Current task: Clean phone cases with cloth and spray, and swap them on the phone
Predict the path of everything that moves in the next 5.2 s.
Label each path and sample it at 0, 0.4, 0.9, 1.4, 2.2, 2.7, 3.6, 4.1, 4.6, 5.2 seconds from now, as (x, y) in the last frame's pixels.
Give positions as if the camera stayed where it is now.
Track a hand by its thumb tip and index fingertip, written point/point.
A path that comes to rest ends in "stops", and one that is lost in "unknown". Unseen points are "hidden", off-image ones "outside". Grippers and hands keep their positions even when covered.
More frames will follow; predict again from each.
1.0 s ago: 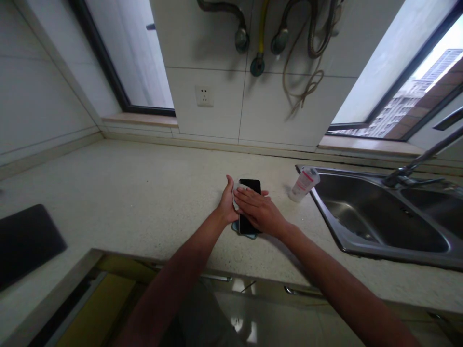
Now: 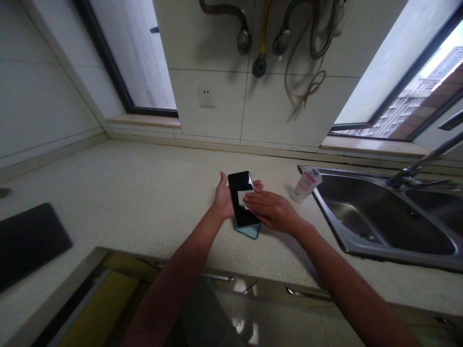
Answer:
white smartphone with black screen: (244, 199) (246, 201) (240, 195) (237, 188) (242, 198) (249, 207) (249, 206) (249, 208) (246, 204) (246, 203)
small grey cleaning cloth: (245, 199) (260, 188) (259, 203) (255, 204) (273, 191) (262, 181) (272, 182) (261, 182) (241, 198) (255, 188)
left hand: (223, 172)/(252, 176) (226, 173)/(254, 179) (227, 175)/(241, 179) (228, 171)/(236, 178) (226, 173)/(254, 178) (243, 180)/(263, 188) (238, 178)/(266, 187) (241, 178)/(265, 187) (232, 177)/(263, 185) (232, 176)/(260, 182)
right hand: (253, 212)/(242, 210) (265, 192)/(257, 187) (263, 186)/(262, 194) (245, 208)/(242, 201) (274, 182)/(271, 179) (257, 198)/(250, 183) (266, 188)/(262, 186) (263, 193)/(256, 187) (245, 213)/(240, 213) (252, 200)/(253, 199)

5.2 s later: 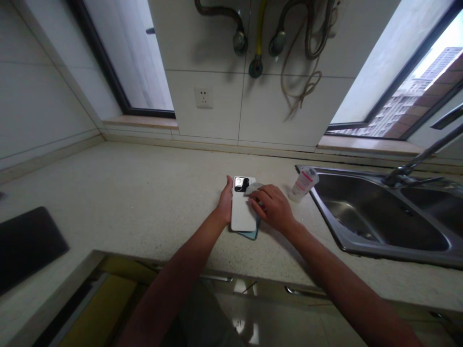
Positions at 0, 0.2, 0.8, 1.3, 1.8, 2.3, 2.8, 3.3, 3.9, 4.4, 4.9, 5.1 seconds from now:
white smartphone with black screen: (244, 203) (245, 205) (246, 205) (247, 208) (243, 200) (239, 198) (238, 198) (235, 195) stops
small grey cleaning cloth: (253, 189) (258, 183) (237, 198) (254, 181) (252, 186) (237, 219) (252, 209) (255, 205) (235, 218) (255, 201) (278, 190) (283, 194)
left hand: (230, 177)/(258, 183) (234, 177)/(259, 182) (234, 178)/(262, 187) (238, 180)/(260, 186) (226, 176)/(255, 180) (220, 175)/(249, 177) (218, 175)/(247, 176) (214, 175)/(241, 175) (216, 178)/(240, 177) (213, 177)/(235, 176) (227, 171)/(237, 178) (237, 172)/(241, 183)
right hand: (250, 201)/(251, 199) (253, 196)/(250, 185) (242, 215)/(232, 209) (247, 200)/(247, 181) (250, 201)/(245, 197) (237, 235)/(242, 236) (243, 223)/(256, 224) (251, 215)/(258, 213) (238, 221)/(237, 224) (257, 203)/(259, 206) (280, 185)/(280, 186) (282, 193)/(283, 192)

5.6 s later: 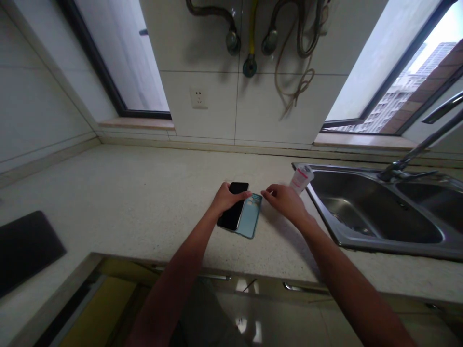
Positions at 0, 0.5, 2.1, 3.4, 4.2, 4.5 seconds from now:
white smartphone with black screen: (233, 206) (235, 209) (238, 199) (234, 187) (229, 191) (226, 192)
teal phone case: (249, 216) (250, 214) (237, 201) (234, 189) (230, 192) (226, 194)
left hand: (247, 195)/(235, 189) (244, 197)/(237, 192) (230, 174)/(234, 178) (231, 180)/(228, 182) (242, 186)/(225, 180) (236, 193)/(221, 179)
right hand: (263, 193)/(266, 196) (254, 201)/(254, 201) (241, 206)/(248, 183) (237, 208)/(240, 198) (234, 214)/(235, 210) (245, 201)/(243, 201)

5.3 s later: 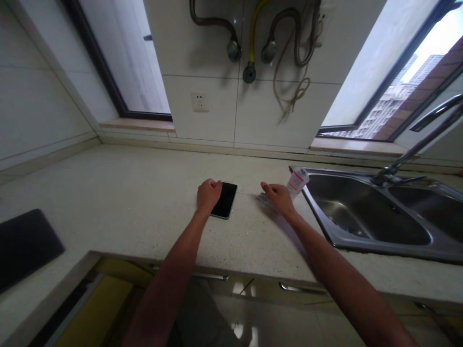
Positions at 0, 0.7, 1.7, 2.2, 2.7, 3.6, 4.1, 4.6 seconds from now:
teal phone case: (224, 201) (224, 201) (228, 200) (230, 198) (233, 197) (229, 193) stops
left hand: (220, 183)/(219, 190) (209, 186)/(205, 194) (234, 198)/(222, 197) (236, 198)/(223, 185) (240, 200)/(226, 183) (240, 191)/(220, 180) (226, 181)/(224, 185) (224, 181)/(221, 188)
right hand: (262, 184)/(270, 197) (248, 196)/(261, 205) (239, 206)/(246, 217) (237, 208)/(244, 219) (239, 209)/(245, 218) (239, 210)/(236, 211) (239, 215)/(237, 207) (235, 220)/(232, 210)

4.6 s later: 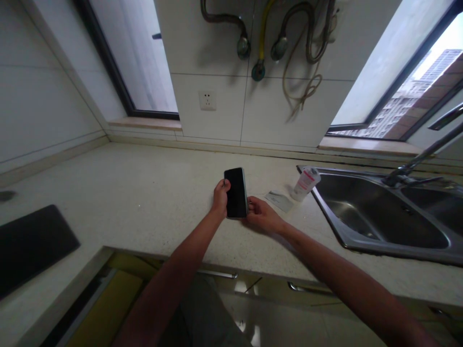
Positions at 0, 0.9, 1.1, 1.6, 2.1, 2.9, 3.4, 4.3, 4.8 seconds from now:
white smartphone with black screen: (235, 193) (241, 187) (239, 187) (235, 190) (224, 177) (220, 192) (219, 193) (216, 196) (216, 196)
teal phone case: (237, 194) (245, 185) (242, 185) (243, 183) (259, 181) (254, 202) (254, 205) (260, 208) (260, 208)
clear cleaner bottle with pink label: (305, 184) (305, 184) (305, 184) (305, 184) (305, 184) (305, 184) (305, 184) (294, 181) (288, 180)
right hand: (243, 219)/(240, 209) (251, 208)/(242, 194) (250, 208)/(242, 193) (251, 205)/(245, 190) (268, 180)/(261, 187) (261, 211)/(271, 220) (262, 216)/(272, 224) unknown

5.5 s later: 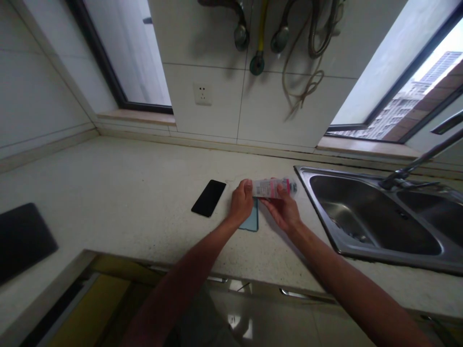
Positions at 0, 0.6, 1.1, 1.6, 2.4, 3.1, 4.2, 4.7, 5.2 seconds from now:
small grey cleaning cloth: (275, 203) (275, 203) (275, 203) (279, 200) (269, 201) (269, 200) (268, 202) (268, 200) (256, 193)
clear cleaner bottle with pink label: (271, 188) (268, 191) (298, 178) (308, 178) (302, 180) (313, 178) (298, 181) (314, 184) (308, 187)
left hand: (250, 181)/(254, 186) (243, 180)/(250, 184) (258, 190)/(258, 188) (274, 194)/(272, 195) (265, 188)/(263, 189) (264, 186)/(265, 188) (268, 191)/(266, 193) (269, 187)/(262, 191) (257, 180)/(253, 184)
right hand: (278, 185)/(275, 183) (280, 185)/(278, 187) (315, 177)/(308, 176) (324, 177)/(316, 176) (295, 178)/(298, 171) (309, 172)/(312, 170) (285, 183)/(291, 177) (306, 177)/(311, 178) (321, 173)/(337, 170)

